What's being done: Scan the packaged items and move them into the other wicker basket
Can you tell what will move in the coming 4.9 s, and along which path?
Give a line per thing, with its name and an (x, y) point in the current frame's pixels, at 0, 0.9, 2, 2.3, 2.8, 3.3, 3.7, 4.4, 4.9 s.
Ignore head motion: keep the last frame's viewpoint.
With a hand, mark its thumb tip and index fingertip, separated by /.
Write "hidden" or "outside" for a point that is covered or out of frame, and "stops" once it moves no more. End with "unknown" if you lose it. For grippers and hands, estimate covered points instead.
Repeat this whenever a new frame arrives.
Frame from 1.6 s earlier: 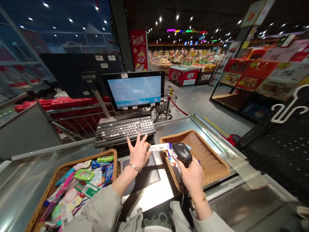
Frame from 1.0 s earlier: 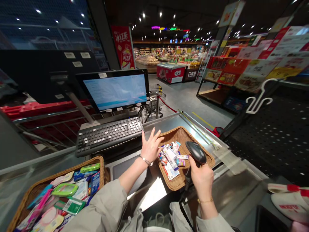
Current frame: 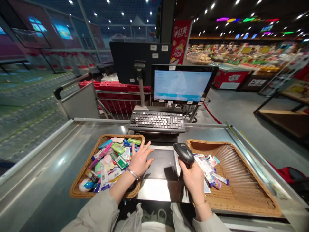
black handheld barcode scanner: (184, 153) (146, 158) (144, 157) (144, 157) (146, 158) (147, 158) (149, 160) (147, 159) (154, 157)
lime green oval packaged item: (118, 148) (118, 148) (118, 148) (118, 148) (121, 157) (124, 158) (125, 154) (112, 159) (128, 149)
left hand: (152, 158)/(154, 152) (111, 166)/(116, 155) (112, 152)/(115, 150) (112, 156)/(119, 148) (118, 161)/(122, 153) (130, 164)/(129, 151) (131, 158)/(130, 151) (115, 161)/(114, 158) (129, 153)/(128, 149)
right hand: (180, 159)/(182, 162) (145, 164)/(147, 161) (143, 163)/(145, 161) (143, 163)/(145, 161) (146, 165)/(147, 162) (146, 165)/(148, 162) (148, 166)/(150, 164) (147, 166)/(148, 164) (153, 164)/(155, 159)

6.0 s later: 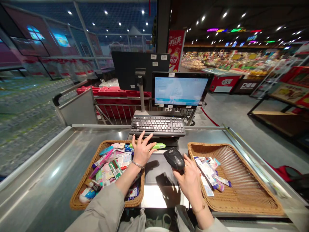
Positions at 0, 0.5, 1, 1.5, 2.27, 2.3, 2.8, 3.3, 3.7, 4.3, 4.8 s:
black handheld barcode scanner: (174, 159) (173, 159) (173, 159) (176, 160) (208, 164) (210, 164) (235, 175) (246, 181) (225, 169) (182, 157) (162, 160)
lime green oval packaged item: (159, 146) (159, 146) (159, 146) (161, 146) (179, 149) (179, 149) (196, 157) (205, 164) (197, 158) stops
left hand: (156, 148)/(157, 145) (156, 147)/(157, 144) (157, 148)/(157, 145) (158, 148)/(159, 144) (179, 151)/(180, 147) (180, 151)/(181, 147) (199, 159)/(202, 154) (209, 161)/(218, 153) (195, 156)/(199, 150) (156, 154)/(158, 145) (128, 162)/(130, 153)
right hand: (177, 169)/(177, 162) (175, 168)/(175, 161) (175, 169)/(175, 164) (178, 170)/(178, 163) (205, 169)/(208, 164) (207, 169)/(210, 165) (231, 180)/(232, 183) (241, 185)/(241, 188) (221, 174)/(221, 175) (181, 165)/(183, 160) (163, 168)/(163, 162)

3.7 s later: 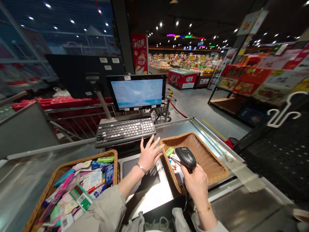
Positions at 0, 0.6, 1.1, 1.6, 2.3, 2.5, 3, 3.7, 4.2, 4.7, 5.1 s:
black handheld barcode scanner: (185, 157) (151, 158) (131, 168) (116, 178) (113, 181) (112, 182) (114, 180) (120, 179) (123, 178) (124, 176) (125, 175)
green and white box with barcode: (81, 197) (81, 197) (81, 197) (81, 197) (83, 204) (84, 202) (86, 192) (98, 175) (106, 171) (107, 169) (108, 167)
left hand: (162, 154)/(165, 146) (125, 164)/(125, 154) (94, 184)/(95, 172) (71, 204)/(76, 188) (77, 202)/(82, 190) (76, 205)/(77, 194) (79, 202)/(74, 193) (94, 181)/(89, 175) (101, 177)/(97, 170) (103, 175)/(99, 168) (104, 174)/(100, 167)
right hand: (182, 163)/(185, 164) (149, 167)/(152, 160) (132, 176)/(133, 170) (118, 187)/(118, 182) (114, 189)/(114, 183) (113, 189)/(114, 183) (117, 188)/(116, 181) (124, 188)/(121, 183) (129, 187)/(125, 182) (129, 185)/(127, 182) (131, 184)/(128, 181)

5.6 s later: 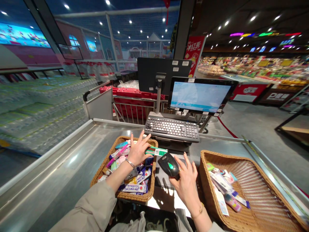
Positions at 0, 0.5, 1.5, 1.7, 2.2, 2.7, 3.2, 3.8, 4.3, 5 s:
black handheld barcode scanner: (169, 165) (175, 165) (209, 175) (218, 180) (251, 196) (242, 187) (202, 168) (178, 165) (168, 166) (162, 166)
green and white box with barcode: (156, 151) (161, 151) (188, 156) (193, 158) (213, 167) (215, 173) stops
left hand: (152, 155)/(151, 148) (157, 154)/(156, 147) (185, 156)/(185, 150) (192, 159)/(191, 152) (215, 167)/(216, 159) (207, 161)/(211, 152) (174, 159)/(175, 149) (148, 164)/(149, 153) (136, 170)/(136, 158) (123, 170)/(120, 159)
right hand: (174, 176)/(171, 169) (179, 175)/(178, 172) (211, 186)/(211, 183) (218, 189)/(220, 187) (246, 202)/(259, 196) (239, 194)/(246, 188) (202, 177)/(204, 172) (179, 174)/(180, 173) (169, 174)/(171, 176) (164, 174)/(165, 174)

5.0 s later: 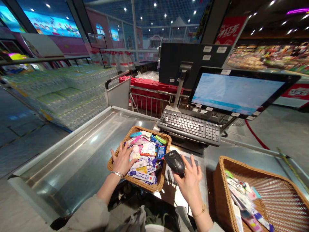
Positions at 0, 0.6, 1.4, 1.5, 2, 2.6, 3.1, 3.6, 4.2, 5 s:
black handheld barcode scanner: (175, 162) (175, 162) (177, 163) (177, 163) (179, 163) (186, 164) (191, 166) (194, 167) (195, 168) (196, 170)
pink packaged toothbrush: (134, 140) (134, 140) (141, 143) (144, 148) (145, 149) (160, 145) (174, 147) (180, 147) (183, 148) (184, 149)
left hand: (136, 157)/(134, 147) (126, 150)/(124, 147) (135, 150)/(133, 150) (139, 151)/(137, 150) (136, 151)/(136, 150) (151, 148)/(151, 147) (166, 150)/(166, 148) (172, 150)/(170, 149) (174, 151)/(174, 150) (175, 153)/(175, 151)
right hand: (176, 171)/(176, 171) (176, 170)/(177, 171) (178, 171)/(179, 171) (178, 171)/(180, 173) (179, 171)/(181, 173) (186, 173)/(187, 170) (193, 178)/(193, 175) (197, 180)/(195, 176) (198, 180)/(196, 174) (198, 183)/(197, 175)

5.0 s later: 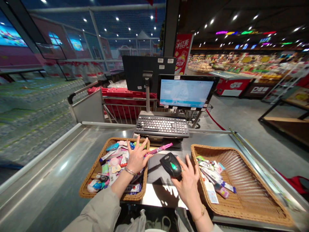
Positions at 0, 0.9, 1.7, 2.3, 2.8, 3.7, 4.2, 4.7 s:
black handheld barcode scanner: (171, 165) (179, 165) (195, 167) (212, 172) (231, 178) (187, 162) (167, 161) (157, 164)
pink packaged toothbrush: (159, 149) (165, 148) (177, 149) (190, 152) (207, 157) (215, 184) stops
left hand: (152, 154)/(152, 153) (159, 153)/(159, 151) (174, 153)/(172, 151) (188, 154)/(186, 152) (209, 156)/(208, 145) (162, 154)/(160, 142) (138, 162)/(135, 151) (120, 171)/(120, 157)
right hand: (174, 176)/(172, 169) (182, 176)/(180, 170) (197, 177)/(196, 174) (211, 181)/(212, 180) (227, 184)/(234, 179) (187, 170)/(188, 167) (168, 168)/(169, 166) (158, 172)/(160, 172)

